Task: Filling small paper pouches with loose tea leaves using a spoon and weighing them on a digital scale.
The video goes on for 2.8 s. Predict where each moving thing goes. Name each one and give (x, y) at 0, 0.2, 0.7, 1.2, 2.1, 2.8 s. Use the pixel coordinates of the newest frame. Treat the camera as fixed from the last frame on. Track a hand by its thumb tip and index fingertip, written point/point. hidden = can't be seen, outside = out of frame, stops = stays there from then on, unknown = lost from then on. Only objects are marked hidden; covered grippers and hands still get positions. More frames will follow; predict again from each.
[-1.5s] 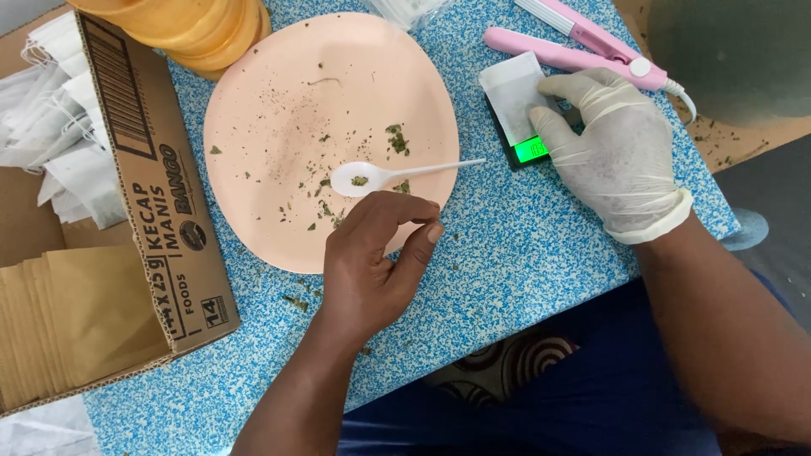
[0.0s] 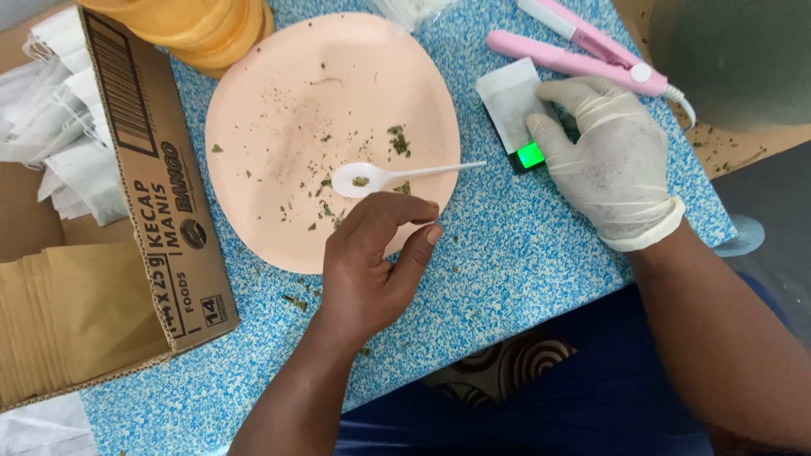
right hand: (536, 118)/(539, 89) (536, 117)/(539, 88) (535, 117)/(540, 89) (576, 88)/(576, 52) (576, 88)/(577, 50) (570, 92)/(574, 55)

